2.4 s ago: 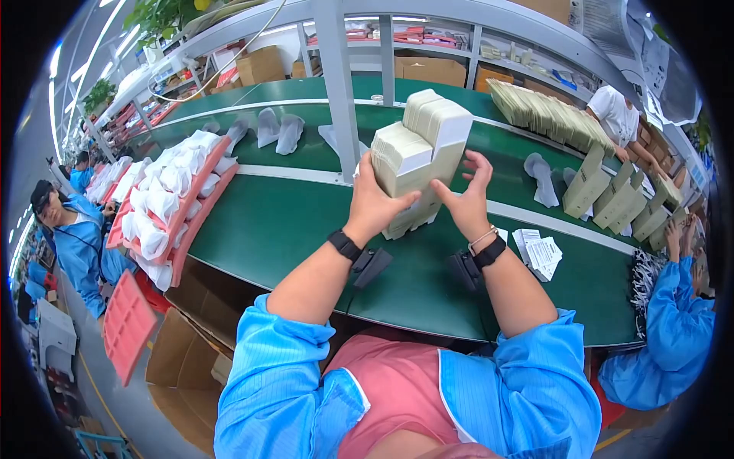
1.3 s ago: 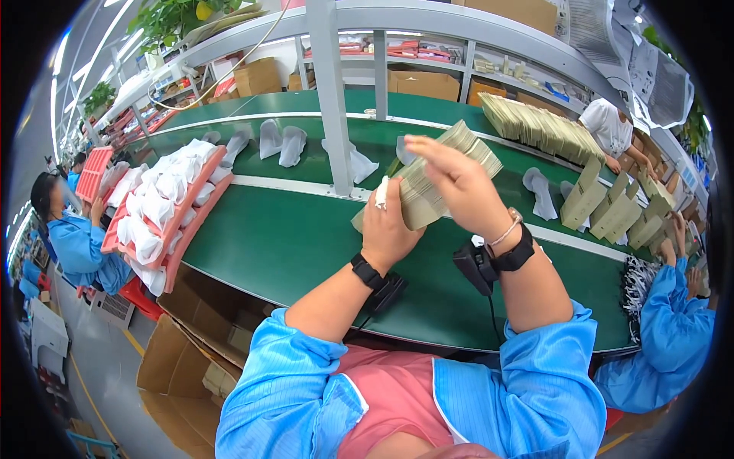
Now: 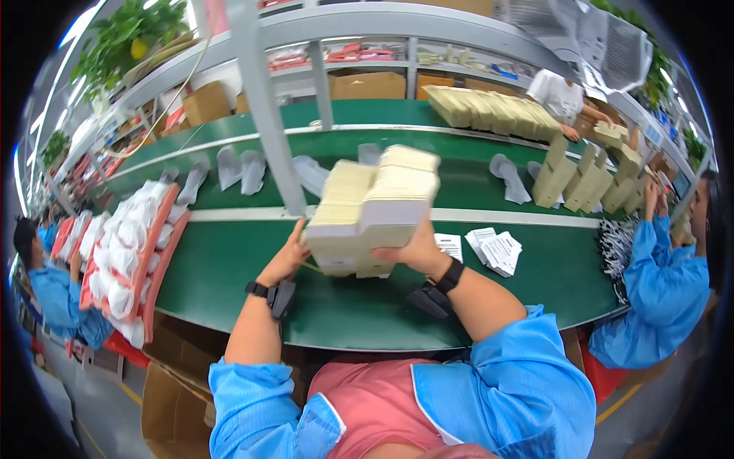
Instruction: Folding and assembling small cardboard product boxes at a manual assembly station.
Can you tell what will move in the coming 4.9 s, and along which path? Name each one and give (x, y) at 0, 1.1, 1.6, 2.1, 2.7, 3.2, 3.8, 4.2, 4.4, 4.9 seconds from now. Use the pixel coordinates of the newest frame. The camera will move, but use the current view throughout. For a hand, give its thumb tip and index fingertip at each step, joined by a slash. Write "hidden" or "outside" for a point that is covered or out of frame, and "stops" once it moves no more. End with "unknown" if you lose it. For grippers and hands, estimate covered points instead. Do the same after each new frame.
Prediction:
stack of flat cream box blanks: (367, 216) (279, 268) (241, 274) stops
cream product box: hidden (307, 262) (364, 282) (364, 282) (364, 282) (364, 282) (342, 286) (310, 271) (314, 268) (333, 192)
thin rubber band: (311, 266) (201, 259) (349, 219) (408, 103) hidden hidden hidden hidden hidden hidden
left hand: (300, 244)/(301, 220) (213, 251)/(207, 245) (349, 190)/(355, 190) (320, 212)/(328, 202) (349, 286)/(352, 269) (346, 288)/(344, 262) (310, 297)/(302, 263) (279, 279)/(273, 253) (284, 280)/(277, 254) (361, 203)/(305, 153)
right hand: (372, 253)/(388, 193) (351, 305)/(321, 296) (347, 233)/(340, 218) (446, 85)/(441, 83) outside (436, 3)/outside (345, 293)/(340, 262) (313, 269)/(308, 238) (324, 258)/(329, 227) (359, 223)/(356, 186)

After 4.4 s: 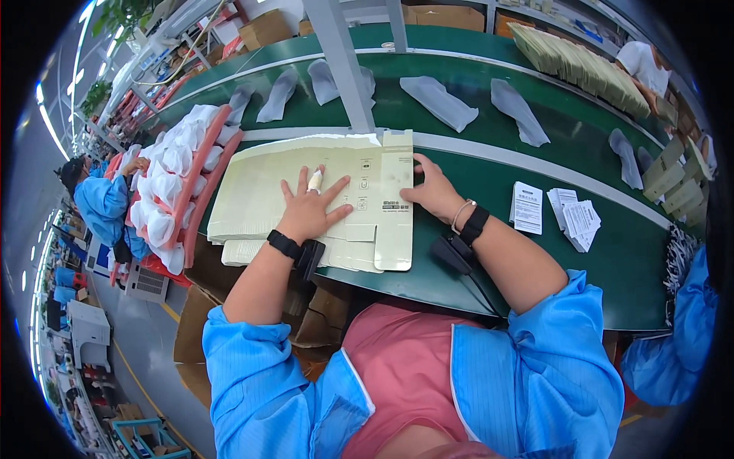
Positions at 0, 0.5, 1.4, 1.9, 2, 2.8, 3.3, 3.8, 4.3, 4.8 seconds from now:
cream product box: (388, 202) (437, 109) (475, 133) (473, 133) (473, 136) (464, 136) (461, 134) (442, 129) (432, 118) (446, 124)
left hand: (349, 211)/(345, 180) (463, 132)/(391, 65) (461, 184)/(446, 120) (463, 181)/(470, 134) (460, 180)/(476, 139) (457, 181)/(472, 135) (463, 170)/(468, 126) (422, 114)/(448, 120) (446, 127)/(415, 107) (457, 141)/(425, 111)
right hand: (399, 191)/(409, 156) (454, 157)/(455, 111) (500, 131)/(473, 101) (496, 143)/(473, 120) (488, 150)/(471, 123) (475, 153)/(465, 116) (469, 169)/(461, 114) (464, 187)/(451, 160) (516, 225)/(507, 182) (534, 220)/(530, 210)

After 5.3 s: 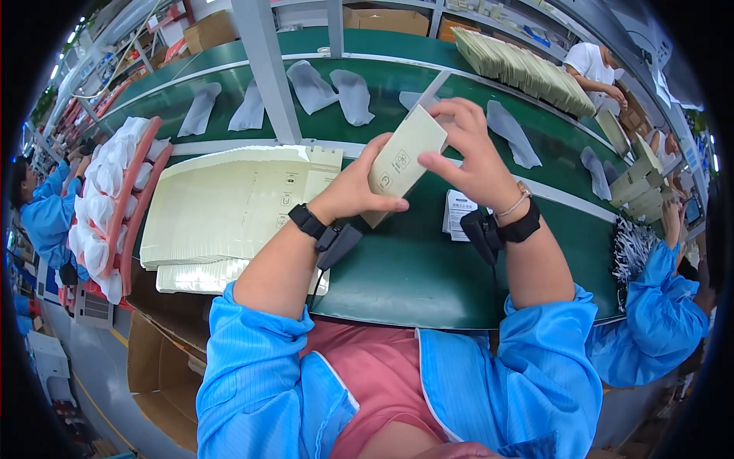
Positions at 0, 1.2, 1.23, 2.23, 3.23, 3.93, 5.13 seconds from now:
cream product box: (401, 163) (535, 132) stops
cream product box: (321, 189) (376, 203) (380, 194) (419, 165) (377, 140) (382, 136) (385, 129)
left hand: (407, 206)/(396, 134) (389, 167)/(352, 114) (390, 175)/(356, 114) (390, 193)/(405, 156) (382, 158)/(347, 128) (385, 169)/(363, 123) (390, 179)/(371, 128)
right hand: (430, 148)/(432, 136) (410, 167)/(416, 147) (413, 163)/(420, 143) (440, 161)/(423, 113) (430, 225)/(412, 185) (481, 172)/(475, 166) (423, 130)/(430, 121)

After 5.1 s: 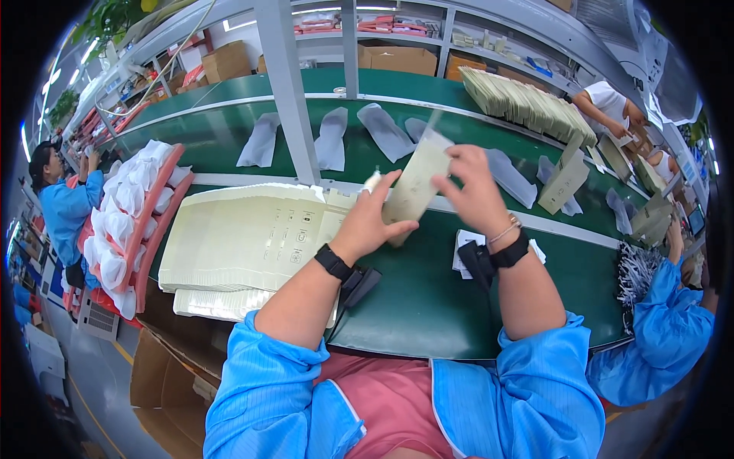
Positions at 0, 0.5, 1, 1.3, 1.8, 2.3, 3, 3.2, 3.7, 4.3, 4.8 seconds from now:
cream product box: (417, 184) (500, 161) (528, 185) stops
cream product box: (333, 229) (342, 241) (384, 243) (404, 191) (425, 192) (424, 215) (415, 216) (416, 203) (403, 191) (418, 193) (484, 157)
left hand: (410, 222)/(393, 172) (360, 226)/(358, 190) (400, 227)/(398, 180) (400, 228)/(391, 163) (408, 227)/(422, 198) (405, 229)/(412, 208) (398, 220)/(393, 171) (402, 207)/(379, 163) (402, 208)/(381, 171) (412, 229)/(403, 180) (375, 224)/(367, 195)
right hand: (442, 176)/(449, 167) (510, 161)/(517, 146) (419, 222)/(420, 206) (443, 191)/(449, 170) (449, 197)/(450, 161) (434, 224)/(434, 175) (430, 234)/(426, 190) (440, 248)/(431, 214) (479, 275)/(471, 259) (446, 188)/(447, 174) (495, 149)/(503, 134)

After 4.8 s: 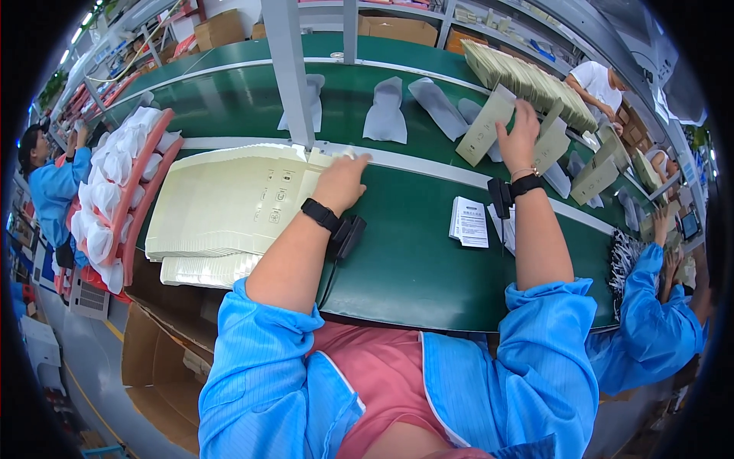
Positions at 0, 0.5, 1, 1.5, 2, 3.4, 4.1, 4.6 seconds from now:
cream product box: (486, 124) (507, 132) stops
cream product box: (310, 189) (310, 197) (360, 209) (401, 142) (423, 173) (390, 149) (412, 166) (419, 161)
white printed leaflet: (469, 221) hidden hidden hidden hidden (456, 212) (431, 176) (451, 140)
left hand: (370, 187)/(362, 157) (329, 173)/(306, 142) (366, 155)/(348, 132) (383, 181)/(379, 117) (395, 189)/(411, 165) (388, 166)/(364, 130) (411, 203)/(402, 146) (413, 202)/(405, 148)
right hand: (497, 119)/(506, 104) (432, 176)/(428, 161) (398, 187)/(397, 180) (435, 149)/(430, 133) (443, 169)/(427, 125) (460, 236)/(449, 213) (441, 142)/(436, 137) (463, 117)/(463, 112)

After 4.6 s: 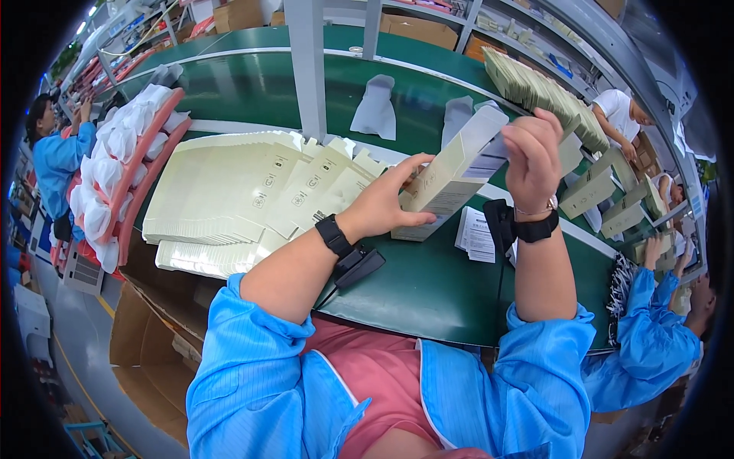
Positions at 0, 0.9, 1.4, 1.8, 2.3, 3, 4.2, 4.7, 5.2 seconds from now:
cream product box: (450, 178) (523, 145) (540, 143) stops
cream product box: (344, 195) (349, 188) (397, 167) (427, 135) (428, 168) (433, 145) (435, 168) (485, 115) (490, 112)
cream product box: hidden hidden hidden hidden hidden (302, 182) (302, 182) (298, 168) (348, 170)
left hand: (434, 221)/(432, 158) (361, 187)/(345, 140) (397, 180)/(379, 120) (405, 185)/(395, 114) (417, 197)/(418, 149) (411, 178)/(394, 118) (421, 198)/(416, 136) (345, 157)/(329, 127) (400, 152)/(393, 120)
right hand: (507, 133)/(508, 128) (536, 142)/(543, 123) (431, 170)/(435, 165) (464, 147)/(459, 123) (441, 165)/(432, 127) (445, 204)/(450, 160) (462, 149)/(463, 143) (498, 111)/(504, 105) (405, 165)/(408, 148)

